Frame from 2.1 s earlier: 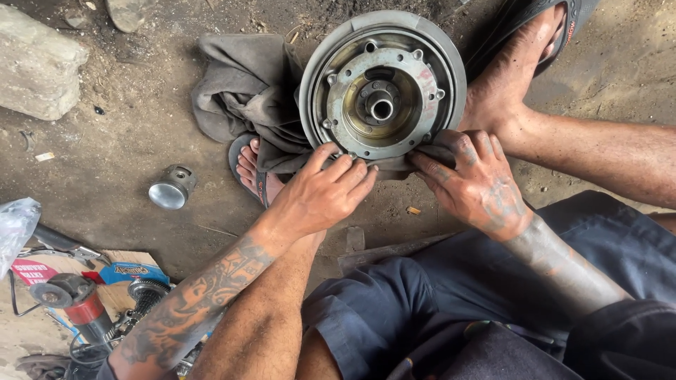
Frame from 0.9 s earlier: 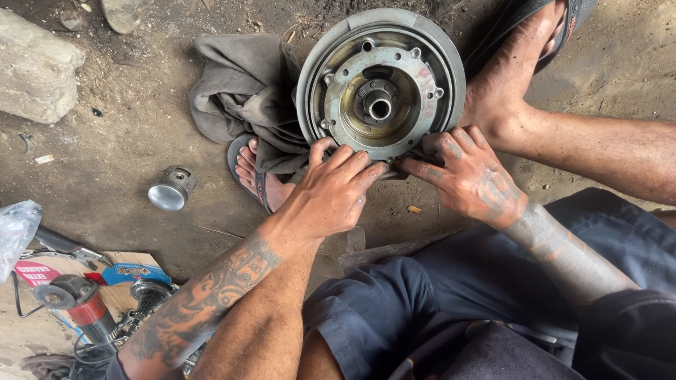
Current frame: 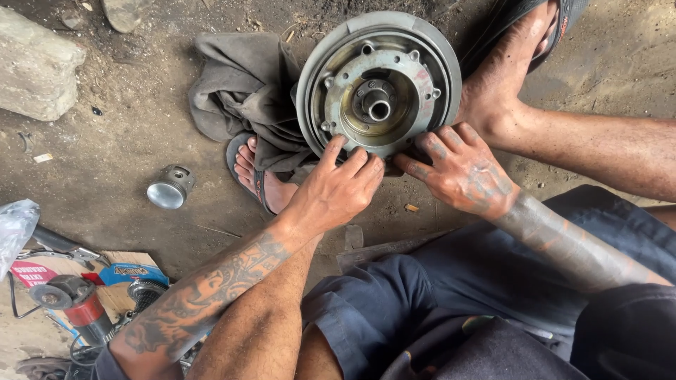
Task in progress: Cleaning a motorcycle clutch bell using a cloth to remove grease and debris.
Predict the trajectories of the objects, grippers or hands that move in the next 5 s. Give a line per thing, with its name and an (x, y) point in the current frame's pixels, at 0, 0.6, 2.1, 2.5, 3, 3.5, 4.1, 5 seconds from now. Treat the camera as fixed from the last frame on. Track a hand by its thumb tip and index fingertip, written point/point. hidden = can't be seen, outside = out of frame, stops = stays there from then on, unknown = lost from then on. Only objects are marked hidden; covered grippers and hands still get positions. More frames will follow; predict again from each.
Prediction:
left hand: (371, 169)/(369, 165) (371, 173)/(371, 163) (356, 171)/(355, 166) (351, 166)/(349, 164) (339, 162)/(341, 160) (341, 156)/(343, 157) (354, 166)/(358, 164) (357, 193)/(373, 165)
right hand: (418, 161)/(401, 153) (409, 172)/(406, 159) (429, 164)/(412, 155) (431, 170)/(412, 160) (416, 162)/(414, 153) (422, 154)/(426, 153) (428, 151)/(426, 149) (417, 178)/(404, 158)

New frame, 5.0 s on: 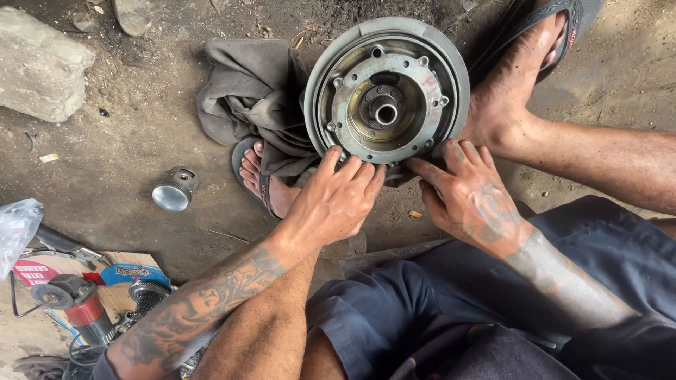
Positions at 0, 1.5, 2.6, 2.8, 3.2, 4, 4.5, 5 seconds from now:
left hand: (363, 195)/(379, 167) (351, 174)/(363, 166) (362, 180)/(380, 167) (360, 180)/(379, 167) (360, 180)/(378, 168) (358, 178)/(372, 169) (354, 179)/(371, 170) (367, 201)/(387, 178)
right hand: (423, 182)/(411, 162) (409, 197)/(403, 166) (419, 188)/(409, 160) (420, 190)/(409, 163) (412, 199)/(402, 177) (417, 203)/(403, 179) (412, 197)/(405, 173) (413, 198)/(405, 169)

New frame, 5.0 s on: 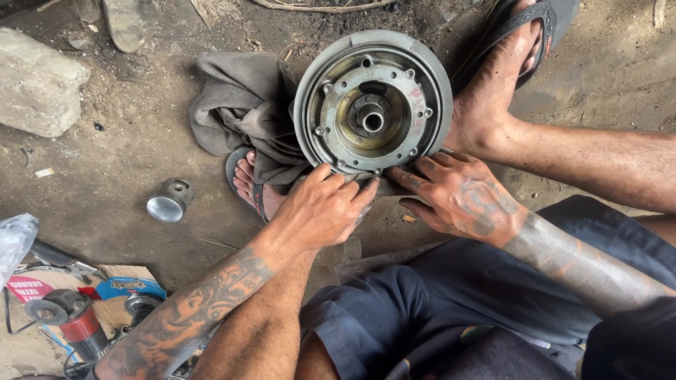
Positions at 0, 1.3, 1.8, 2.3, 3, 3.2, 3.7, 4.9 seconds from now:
grey cleaning cloth: (255, 119) (254, 122) (257, 123) (257, 118) (253, 124) (256, 121) (257, 121) (268, 125)
left hand: (359, 204)/(377, 181) (346, 197)/(363, 175) (341, 196)/(365, 174) (339, 191)/(360, 168) (334, 194)/(357, 171) (327, 191)/(349, 168) (315, 200)/(343, 178) (395, 225)/(391, 169)
right hand: (403, 199)/(394, 171) (414, 195)/(401, 164) (417, 198)/(404, 168) (413, 203)/(403, 166) (420, 196)/(407, 166) (402, 212)/(389, 178) (397, 219)/(391, 197) (414, 246)/(406, 239)

